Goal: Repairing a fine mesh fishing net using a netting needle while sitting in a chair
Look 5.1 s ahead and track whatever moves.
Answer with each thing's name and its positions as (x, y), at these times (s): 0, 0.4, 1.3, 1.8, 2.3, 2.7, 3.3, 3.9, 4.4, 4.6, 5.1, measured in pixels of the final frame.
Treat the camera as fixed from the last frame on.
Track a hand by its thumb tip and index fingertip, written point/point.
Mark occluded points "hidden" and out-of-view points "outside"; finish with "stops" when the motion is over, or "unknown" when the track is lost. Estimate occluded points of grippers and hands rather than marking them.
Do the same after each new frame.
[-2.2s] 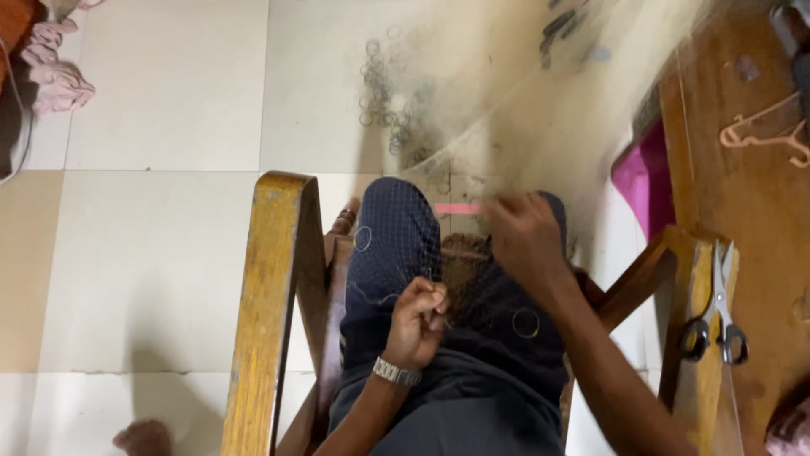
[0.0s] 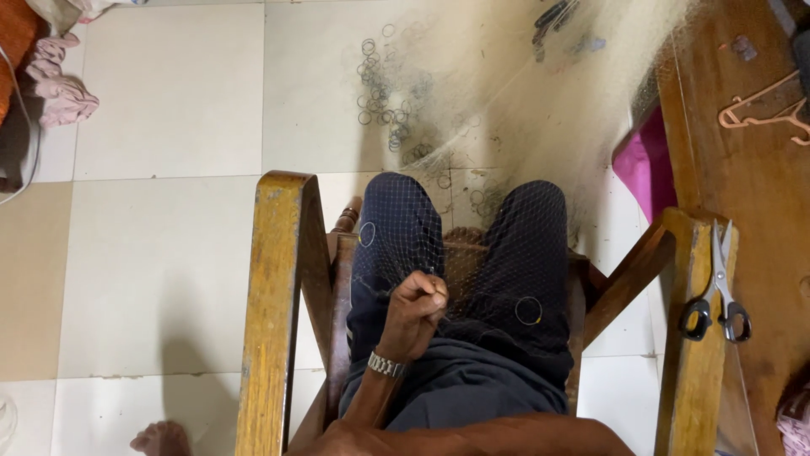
pink netting needle: hidden hidden hidden hidden (484, 229) (493, 236) (443, 267) (419, 326) (454, 305) (466, 297) (491, 282)
fine mesh fishing net: (506, 158) (506, 161) (514, 163) (516, 161) (511, 160) (510, 157) (510, 156) (517, 161) stops
left hand: (443, 298)/(432, 294) (442, 304)/(424, 303) (435, 273)/(441, 276) (435, 282)/(439, 281) (431, 267)/(438, 273) (429, 266)/(439, 274) (438, 268)/(447, 274) (439, 269)/(452, 272) (433, 277)/(438, 274) (446, 288)/(438, 276) (445, 288)/(434, 278)

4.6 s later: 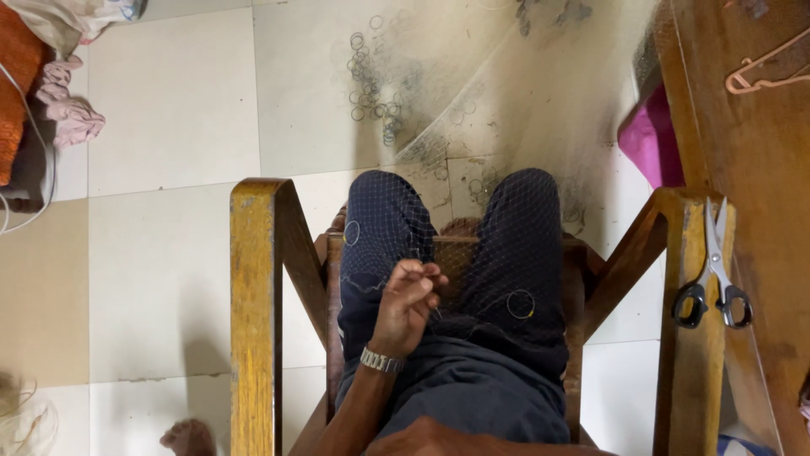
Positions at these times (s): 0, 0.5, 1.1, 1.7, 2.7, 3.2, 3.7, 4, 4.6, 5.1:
pink netting needle: (444, 292) (473, 274) (474, 275) (424, 287) (214, 384) (345, 404) (317, 444) outside (174, 391) (328, 245)
fine mesh fishing net: (501, 148) (495, 147) (491, 146) (491, 147) (485, 155) (490, 155) stops
left hand: (429, 283)/(422, 271) (429, 283)/(417, 273) (428, 275)/(417, 273) (436, 285)/(423, 273) (423, 293)/(417, 286) (425, 277)/(416, 276) (426, 295)/(419, 283) (430, 297)/(422, 285) (432, 303)/(419, 293) (426, 293)/(415, 289)
right hand: (408, 424)/(391, 422) (489, 275)/(484, 274) (490, 273)/(483, 277) (440, 285)/(434, 278) (245, 371)/(240, 359) (360, 394)/(356, 394) (336, 426)/(333, 427) (299, 454)/(289, 450) (217, 374)/(208, 366) (227, 394)/(205, 383)

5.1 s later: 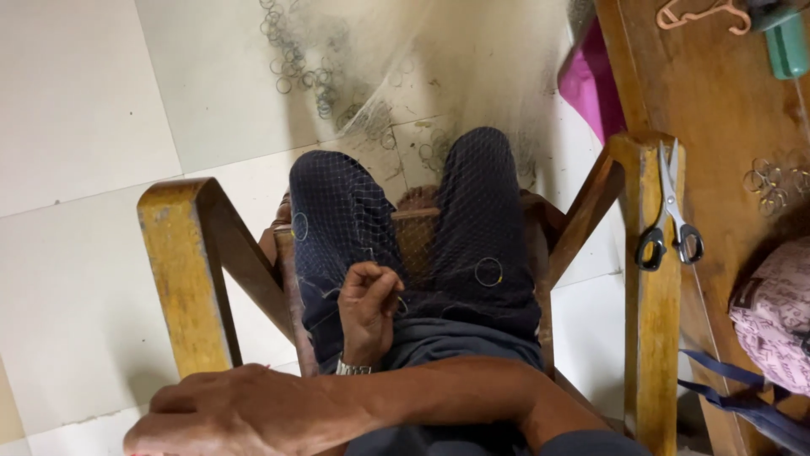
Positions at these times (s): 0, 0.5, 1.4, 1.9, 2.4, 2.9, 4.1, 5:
pink netting needle: (268, 256) (352, 145) (419, 272) (397, 252) (384, 247) (369, 233) hidden hidden
fine mesh fishing net: (443, 117) (421, 82) (428, 111) (433, 108) (422, 109) (423, 111) (416, 116) (411, 122)
left hand: (391, 277)/(379, 275) (393, 277)/(378, 274) (405, 277)/(387, 268) (410, 263)/(398, 259) (409, 259)/(396, 256) (408, 263)/(397, 258) (391, 300)/(384, 290) (388, 292)/(379, 285)
right hand: (174, 455)/(141, 452) (368, 153)/(363, 156) (441, 270)/(433, 266) (421, 259)/(408, 242) (390, 257)/(392, 246) (350, 224)/(362, 221) outside outside

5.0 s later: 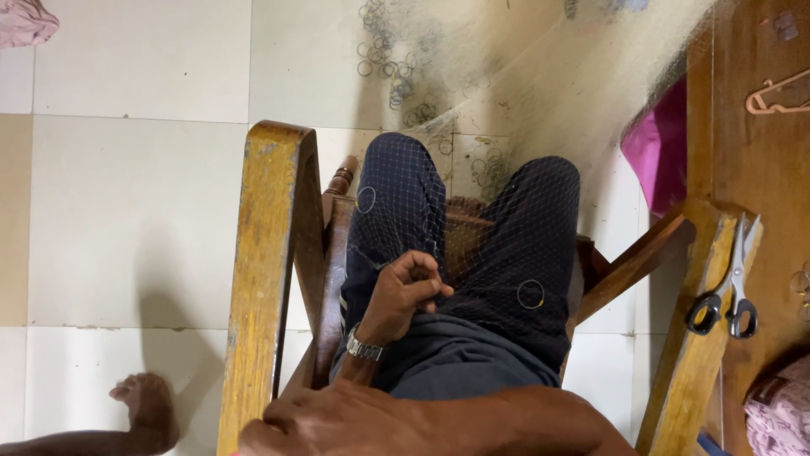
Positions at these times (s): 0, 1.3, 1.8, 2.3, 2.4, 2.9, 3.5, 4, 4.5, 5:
pink netting needle: hidden (425, 268) (411, 280) (362, 288) (348, 286) (320, 271) (416, 107) (539, 106) (581, 205) (433, 334)
fine mesh fishing net: (514, 129) (518, 125) (517, 125) (518, 123) (521, 123) (518, 123) (579, 80) (496, 114) (530, 127) (540, 128)
left hand: (442, 281)/(436, 272) (447, 276)/(441, 261) (441, 274)/(440, 264) (432, 270)/(436, 261) (432, 269)/(435, 260) (432, 266)/(435, 256) (446, 274)/(440, 267) (429, 254)/(433, 251) (407, 252)/(414, 242) (407, 254)/(417, 243)
right hand: outside/(263, 443) (442, 273)/(435, 258) (425, 271)/(432, 278) (379, 278)/(393, 292) (368, 278)/(372, 290) (340, 257)/(334, 263) (425, 105)/(423, 123) (538, 103)/(540, 114) (571, 210)/(571, 204) (449, 333)/(452, 328)

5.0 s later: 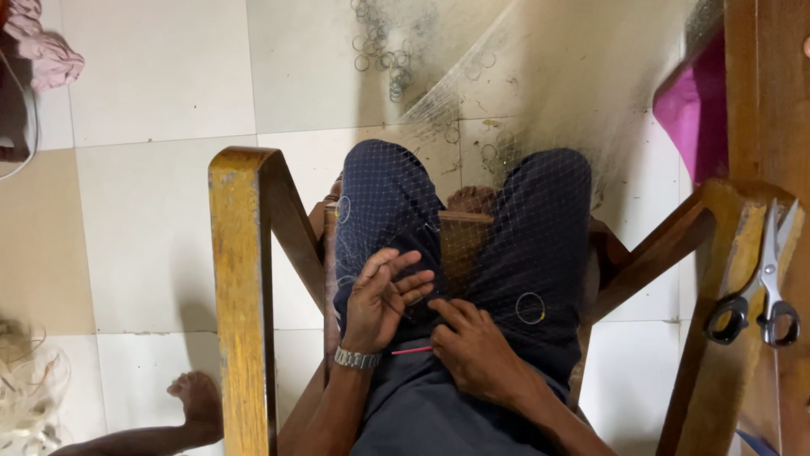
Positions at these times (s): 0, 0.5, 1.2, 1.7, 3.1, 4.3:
pink netting needle: (419, 350) (420, 361) (384, 390) (189, 408) (459, 247) (207, 384)
fine mesh fishing net: (519, 122) (533, 121) (525, 118) (513, 121) (504, 118) (501, 119)
left hand: (386, 269)/(397, 256) (434, 272)/(388, 219) (412, 264)/(384, 220) (394, 260)/(378, 223) (419, 277)/(412, 251) (407, 276)/(408, 266)
right hand: (435, 348)/(438, 342) (437, 356)/(441, 355) (411, 380)/(405, 381) (226, 378)/(213, 384) (476, 244)/(484, 247) (245, 344)/(231, 358)

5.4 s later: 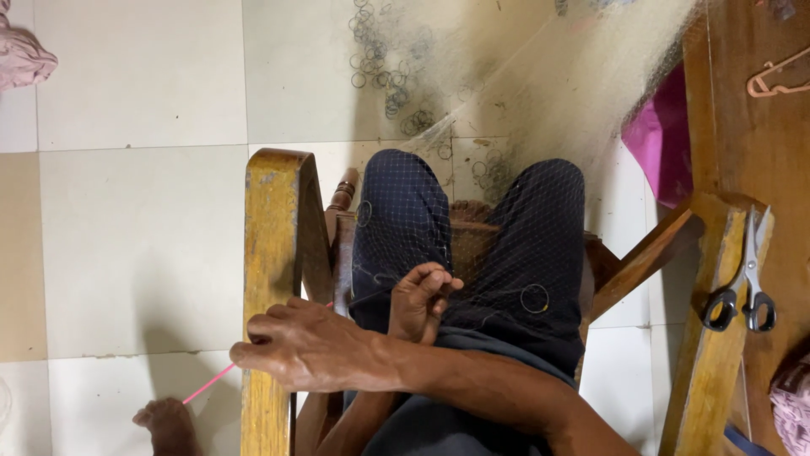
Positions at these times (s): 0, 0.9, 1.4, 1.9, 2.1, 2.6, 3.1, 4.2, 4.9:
pink netting needle: (221, 375) (269, 421) (244, 423) (224, 377) (221, 375) (231, 377) (233, 376) (466, 209) (463, 270)
left hand: (440, 274)/(441, 276) (434, 272)/(424, 265) (433, 273)/(421, 270) (434, 278)/(427, 273) (435, 274)/(432, 272) (434, 277)/(431, 271) (436, 275)/(433, 272) (435, 269)/(436, 269) (436, 266)/(436, 265)
right hand: (266, 350)/(247, 355) (287, 390)/(290, 391) (266, 401)/(276, 395) (254, 354)/(243, 354) (257, 349)/(248, 350) (259, 355)/(262, 352) (265, 353)/(262, 351) (482, 213)/(480, 212) (481, 275)/(475, 268)

